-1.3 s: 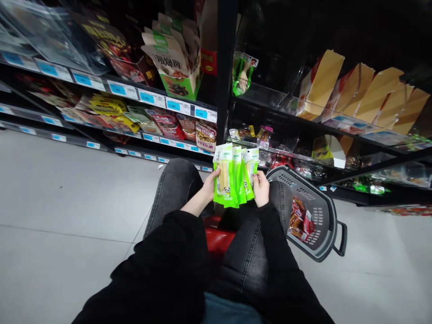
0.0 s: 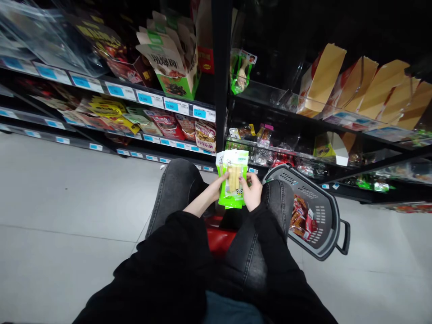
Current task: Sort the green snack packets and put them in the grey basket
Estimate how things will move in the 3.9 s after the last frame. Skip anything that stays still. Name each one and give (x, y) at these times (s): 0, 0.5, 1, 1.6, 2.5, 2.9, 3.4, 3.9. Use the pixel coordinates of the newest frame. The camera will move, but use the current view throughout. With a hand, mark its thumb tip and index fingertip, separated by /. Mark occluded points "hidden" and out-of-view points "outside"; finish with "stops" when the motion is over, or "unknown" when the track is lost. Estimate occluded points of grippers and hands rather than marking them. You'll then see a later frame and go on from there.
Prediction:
green snack packet: (235, 177) (261, 178) (283, 179) (270, 173) (248, 180) hidden hidden hidden
green snack packet: hidden hidden hidden hidden (225, 179) (229, 182) (230, 180) (256, 168)
left hand: (230, 172)/(234, 170) (227, 172)/(232, 171) (225, 171)/(232, 170) (219, 166)/(229, 166) (226, 173)/(232, 172) stops
right hand: (242, 177)/(244, 178) (262, 173)/(259, 174) (276, 174)/(272, 178) (276, 172)/(273, 175) (252, 175)/(252, 176) (233, 184)/(241, 178) (236, 182)/(241, 184) (258, 175)/(262, 171)

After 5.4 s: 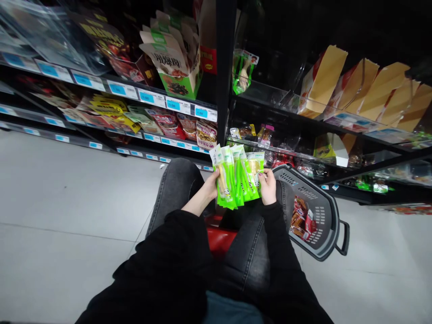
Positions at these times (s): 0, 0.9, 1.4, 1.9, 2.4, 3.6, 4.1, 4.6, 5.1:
green snack packet: (222, 177) (226, 180) (231, 181) (256, 168) (280, 178) (280, 170) (249, 180) hidden hidden
green snack packet: hidden hidden hidden (232, 180) (227, 177) (222, 177) (225, 182) (230, 183) (237, 179)
left hand: (221, 167)/(228, 167) (228, 173)/(232, 172) (232, 175)/(234, 173) (231, 174)/(234, 173) (227, 170)/(233, 169) (220, 166)/(227, 164) (225, 171)/(231, 169) (232, 173)/(235, 174) (231, 171)/(232, 173)
right hand: (260, 174)/(261, 173) (255, 174)/(255, 175) (233, 183)/(241, 179) (258, 173)/(260, 170) (281, 173)/(268, 181) (281, 173)/(286, 172) (248, 177)/(245, 171) (240, 182)/(247, 179) (247, 176)/(246, 177)

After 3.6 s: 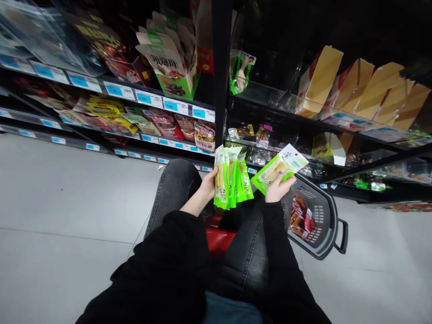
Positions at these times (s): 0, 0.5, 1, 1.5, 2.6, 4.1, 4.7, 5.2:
green snack packet: (279, 170) (248, 180) hidden hidden hidden hidden hidden hidden
green snack packet: (221, 177) (224, 183) (229, 184) (236, 180) (262, 175) (249, 182) hidden hidden
green snack packet: hidden hidden hidden hidden (224, 182) (229, 185) (233, 186) (235, 185)
left hand: (219, 167)/(225, 165) (223, 171)/(230, 169) (230, 174)/(233, 174) (229, 171)/(231, 173) (222, 168)/(229, 167) (229, 172)/(232, 172) stops
right hand: (279, 173)/(284, 172) (247, 177)/(244, 171) (238, 182)/(246, 179) (246, 176)/(244, 177) (268, 173)/(264, 174) (253, 174)/(253, 173) (241, 180)/(245, 184) (242, 177)/(245, 183)

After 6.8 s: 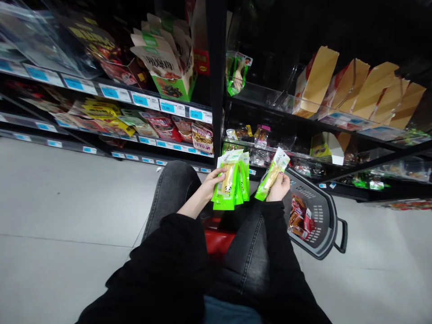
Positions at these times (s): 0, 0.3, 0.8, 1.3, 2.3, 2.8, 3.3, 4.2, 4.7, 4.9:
green snack packet: (272, 175) (269, 174) (250, 178) hidden hidden hidden hidden hidden hidden hidden
green snack packet: (226, 182) (226, 181) (225, 180) (230, 183) (258, 178) (249, 183) hidden hidden hidden hidden
green snack packet: hidden hidden hidden hidden (223, 183) (223, 182) (227, 186) (232, 184) (242, 179) (265, 175)
left hand: (225, 177)/(225, 171) (225, 177)/(222, 160) (223, 178)/(231, 172) (229, 179)/(232, 173) (223, 176)/(230, 174) (222, 175)/(229, 172) (230, 181)/(235, 177) (227, 172)/(230, 172) stops
right hand: (281, 172)/(278, 175) (281, 173)/(280, 176) (256, 173)/(256, 175) (245, 176)/(241, 179) (262, 173)/(263, 170) (248, 175)/(246, 171) unknown

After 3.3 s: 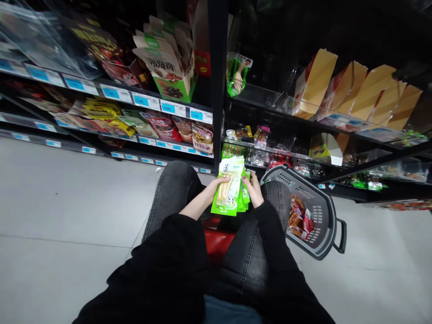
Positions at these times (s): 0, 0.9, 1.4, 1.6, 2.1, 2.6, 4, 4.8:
green snack packet: (227, 186) (232, 184) (243, 180) (265, 175) (244, 181) hidden hidden hidden
green snack packet: hidden hidden hidden (222, 182) (223, 187) (229, 189) (227, 187) (234, 182)
left hand: (230, 181)/(235, 178) (227, 172)/(230, 173) (228, 175)/(231, 173) (222, 173)/(228, 172) (225, 176)/(233, 176) (232, 177)/(233, 174) unknown

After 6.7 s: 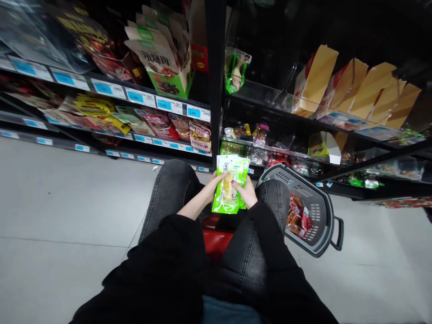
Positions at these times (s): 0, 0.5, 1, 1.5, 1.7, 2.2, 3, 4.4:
stack of green snack packets: (230, 184) (229, 182) (230, 182) (228, 179) (227, 179) (229, 180) (231, 182) (227, 171)
green snack packet: (228, 184) (231, 182) (233, 183) (237, 178) (237, 178) (253, 173) (246, 180) hidden
green snack packet: hidden hidden hidden hidden hidden (227, 178) (227, 183) (278, 177)
right hand: (232, 183)/(239, 173) (231, 182)/(248, 165) (233, 180)/(240, 179) (247, 175)/(245, 171) (247, 175)/(244, 170) (261, 173)/(257, 173) (241, 177)/(241, 176) (271, 173)/(266, 169)

